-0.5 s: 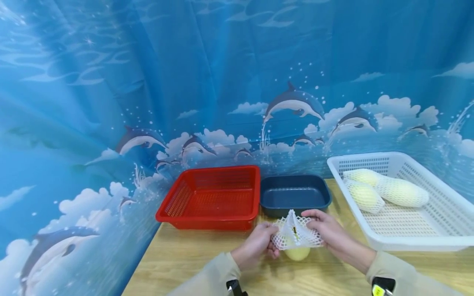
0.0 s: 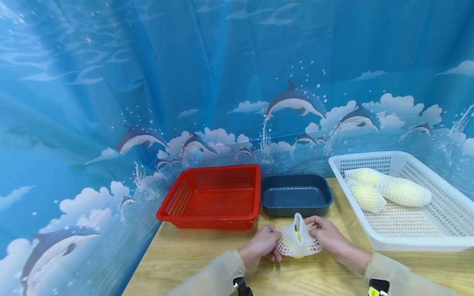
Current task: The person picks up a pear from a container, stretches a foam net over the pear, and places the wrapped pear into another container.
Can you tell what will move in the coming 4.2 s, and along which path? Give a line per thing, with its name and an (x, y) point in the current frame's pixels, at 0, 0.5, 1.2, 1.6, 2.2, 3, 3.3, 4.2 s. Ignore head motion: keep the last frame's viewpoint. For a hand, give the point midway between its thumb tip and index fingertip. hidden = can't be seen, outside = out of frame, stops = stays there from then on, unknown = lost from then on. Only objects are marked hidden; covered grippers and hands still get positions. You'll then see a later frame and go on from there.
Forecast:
yellow-green pear: (297, 246) (297, 246) (297, 244) (298, 247) (297, 248) (298, 247) (297, 238) (288, 224)
white foam net: (298, 238) (298, 240) (296, 240) (296, 243) (296, 243) (297, 243) (295, 234) (286, 220)
left hand: (280, 237) (277, 236) (293, 238) (292, 244) (290, 249) (292, 248) (293, 242) (287, 223)
right hand: (306, 230) (306, 234) (301, 237) (299, 243) (300, 241) (299, 242) (298, 233) (304, 234)

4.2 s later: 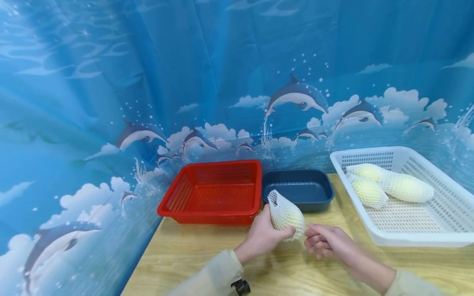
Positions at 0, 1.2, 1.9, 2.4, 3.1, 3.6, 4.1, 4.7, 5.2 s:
yellow-green pear: (289, 220) (292, 219) (298, 226) (301, 227) (303, 227) (304, 222) (302, 222) (298, 226) (302, 226)
white foam net: (287, 216) (290, 215) (297, 222) (299, 223) (303, 223) (303, 219) (301, 218) (297, 225) (301, 225)
left hand: (288, 219) (292, 219) (298, 227) (299, 227) (297, 226) (297, 221) (301, 219) (294, 224) (294, 224)
right hand: (305, 230) (298, 237) (298, 224) (299, 227) (305, 223) stops

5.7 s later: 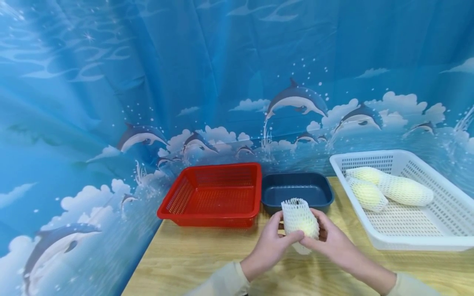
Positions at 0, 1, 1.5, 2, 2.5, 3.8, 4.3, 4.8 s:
left hand: (298, 220) (291, 226) (300, 225) (296, 226) (294, 229) (298, 233) (301, 230) (304, 228)

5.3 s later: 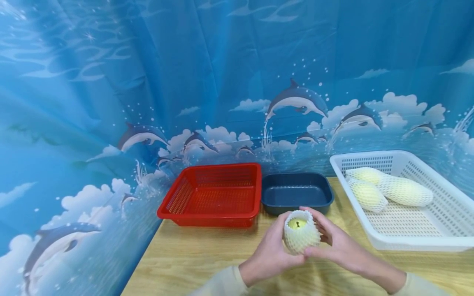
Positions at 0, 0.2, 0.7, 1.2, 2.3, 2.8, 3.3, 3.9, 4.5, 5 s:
yellow-green pear: (301, 234) (301, 234) (301, 235) (304, 230) (344, 222) (371, 200) (386, 186) (397, 201) (400, 208) (404, 210)
white foam net: (301, 234) (301, 234) (301, 235) (304, 230) (342, 219) (367, 198) (383, 184) (392, 200) (394, 207) (397, 209)
left hand: (303, 234) (303, 235) (303, 238) (305, 232) (334, 244) (366, 233) (376, 231) stops
right hand: (304, 227) (302, 229) (301, 232) (303, 229) (338, 215) (365, 193) (378, 184) (396, 201) (398, 208) (396, 209)

